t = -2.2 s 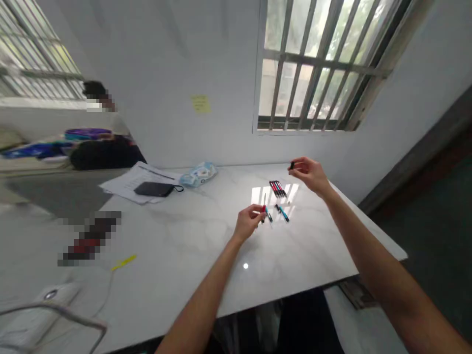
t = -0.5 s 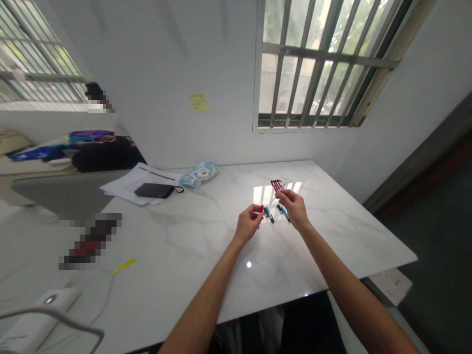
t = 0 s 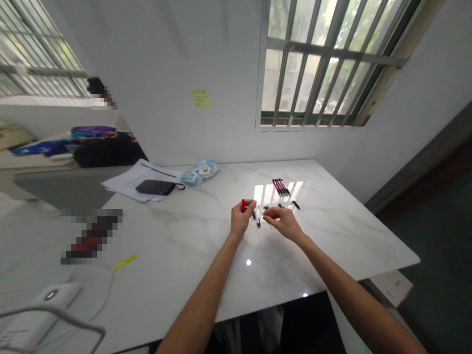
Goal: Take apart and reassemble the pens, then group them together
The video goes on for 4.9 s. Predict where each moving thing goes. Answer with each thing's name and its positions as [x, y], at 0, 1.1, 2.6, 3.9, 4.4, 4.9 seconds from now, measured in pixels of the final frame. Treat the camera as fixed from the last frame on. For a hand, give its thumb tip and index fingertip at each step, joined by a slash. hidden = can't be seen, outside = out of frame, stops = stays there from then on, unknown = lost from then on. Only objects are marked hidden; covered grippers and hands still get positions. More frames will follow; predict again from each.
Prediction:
red pen barrel: [244, 206] [248, 206] [257, 212] [255, 204] stops
thin pen refill: [260, 210] [302, 211] hidden hidden hidden hidden
left hand: [256, 202]/[255, 204] [259, 206]/[259, 205] [268, 210]/[269, 212] [259, 207]/[260, 200] stops
right hand: [264, 217]/[263, 214] [305, 212]/[304, 214] [274, 211]/[269, 206] [294, 203]/[292, 202] [289, 202]/[287, 204] [294, 202]/[292, 203]

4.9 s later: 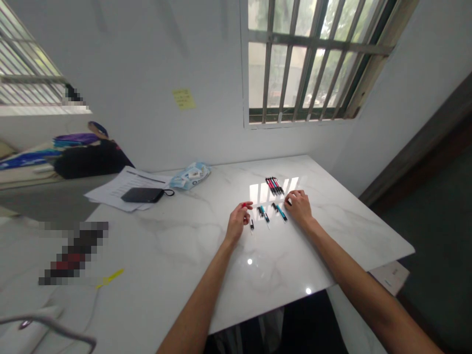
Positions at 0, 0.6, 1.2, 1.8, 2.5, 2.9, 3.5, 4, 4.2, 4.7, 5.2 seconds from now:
red pen barrel: [246, 206] [247, 210] [248, 213] [257, 207] [302, 203] [299, 203] [299, 202] [295, 202] [294, 203] stops
right hand: [287, 201]/[286, 202] [263, 217]/[266, 214] [250, 223]/[254, 221] [267, 201]/[266, 200] [306, 204]/[308, 204] [304, 208]/[303, 208] [305, 205]/[303, 206] [301, 208]/[298, 206] [300, 209]/[298, 208] [297, 203]/[296, 201] [284, 191]/[286, 191]

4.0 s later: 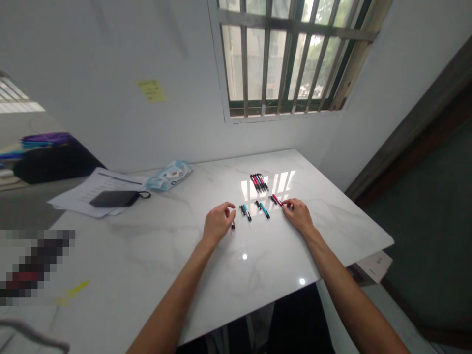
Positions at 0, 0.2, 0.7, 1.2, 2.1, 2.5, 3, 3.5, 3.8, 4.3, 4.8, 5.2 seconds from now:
black pen grip: hidden hidden hidden hidden [219, 222] [225, 221] [223, 218] [218, 213] [214, 211] [223, 220] [218, 221] [217, 220]
left hand: [235, 211]/[236, 209] [206, 216]/[207, 216] [204, 216]/[205, 216] [201, 217]/[203, 217] [227, 223]/[226, 214] [230, 224]/[232, 217] [225, 220]/[227, 219] [221, 218]/[225, 214] [222, 217]/[221, 212] [232, 226]/[228, 223] stops
right hand: [284, 206]/[282, 204] [283, 207]/[282, 206] [280, 201]/[279, 199] [269, 188]/[271, 188] [228, 207]/[239, 219] [231, 210]/[241, 219] [229, 211]/[232, 212] [278, 192]/[276, 189] [282, 194]/[280, 190] [224, 212]/[242, 220] [227, 216]/[226, 200] [225, 219]/[223, 202]

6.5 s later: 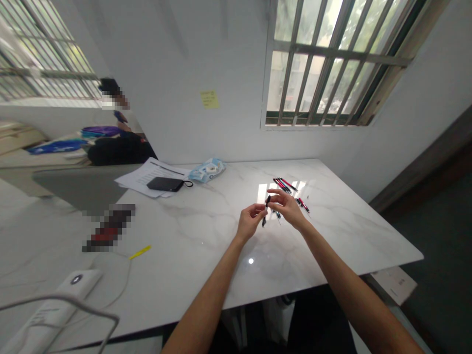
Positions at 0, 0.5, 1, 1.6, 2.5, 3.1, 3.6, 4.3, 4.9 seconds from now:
clear pen barrel: [265, 213] [265, 213] [263, 213] [265, 213] [266, 213] [251, 211] stops
black pen grip: [268, 201] [270, 189] [312, 188] [311, 197] stops
thin pen refill: hidden [266, 200] [266, 200] [270, 200] [269, 201] [268, 217] [264, 215] [321, 203] [319, 205]
left hand: [269, 212]/[266, 210] [268, 212]/[266, 209] [267, 210]/[265, 209] [268, 210]/[265, 209] [269, 212]/[266, 210] [264, 208]/[263, 207] [263, 207]/[261, 208] stops
right hand: [269, 204]/[267, 193] [269, 195]/[271, 180] [311, 192]/[311, 188] [314, 200]/[312, 197] [273, 207]/[271, 205] [266, 209]/[264, 209] [266, 218]/[266, 216] [325, 206]/[324, 204] [324, 208]/[321, 206]

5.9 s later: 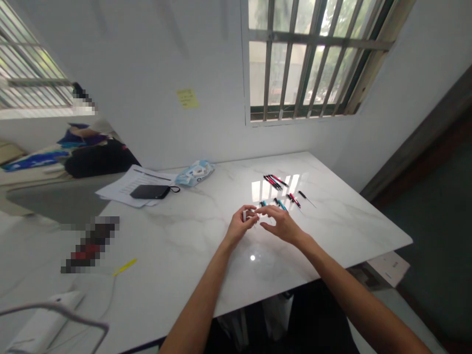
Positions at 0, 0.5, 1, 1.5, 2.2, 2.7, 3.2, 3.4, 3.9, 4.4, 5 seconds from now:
clear pen barrel: [244, 216] [246, 217] [244, 221] [258, 215] [271, 204] [316, 193] [311, 196] [310, 197] stops
left hand: [260, 217]/[256, 210] [261, 215]/[259, 210] [248, 208]/[253, 206] [252, 210]/[252, 205] [260, 216]/[259, 214] [258, 214]/[254, 214] [258, 214]/[256, 214] [258, 213]/[256, 213] [261, 217]/[256, 215] [264, 220]/[262, 218] [259, 216]/[259, 212]
right hand: [264, 222]/[256, 213] [284, 205]/[279, 199] [304, 197]/[298, 193] [265, 218]/[265, 214] [273, 203]/[274, 202] [317, 192]/[318, 193] [315, 196]/[313, 196] [314, 198]/[312, 198] [280, 208]/[278, 204] [265, 219]/[264, 213] [306, 200]/[299, 197]

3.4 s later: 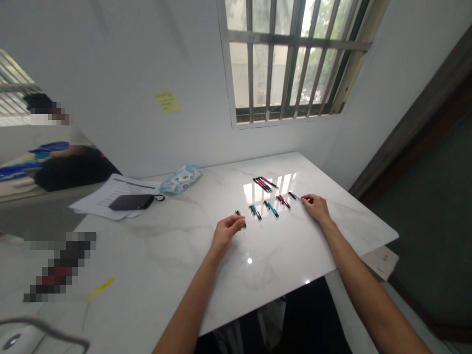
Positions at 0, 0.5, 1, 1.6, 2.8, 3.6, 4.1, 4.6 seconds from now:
red pen with black grip: [270, 182] [270, 182] [270, 182] [270, 182] [248, 211] [248, 250] [244, 248] [246, 260]
left hand: [245, 220]/[244, 220] [248, 224]/[244, 222] [251, 228]/[250, 225] [246, 224]/[247, 218] [247, 225]/[247, 213] [244, 248]/[250, 258] [245, 256]/[243, 252] [251, 261]/[248, 262]
right hand: [303, 199]/[301, 199] [267, 214]/[265, 209] [252, 227]/[251, 220] [296, 202]/[288, 200] [258, 206]/[259, 218] [263, 232]/[264, 225] [296, 221]/[293, 215] [241, 252]/[258, 262]

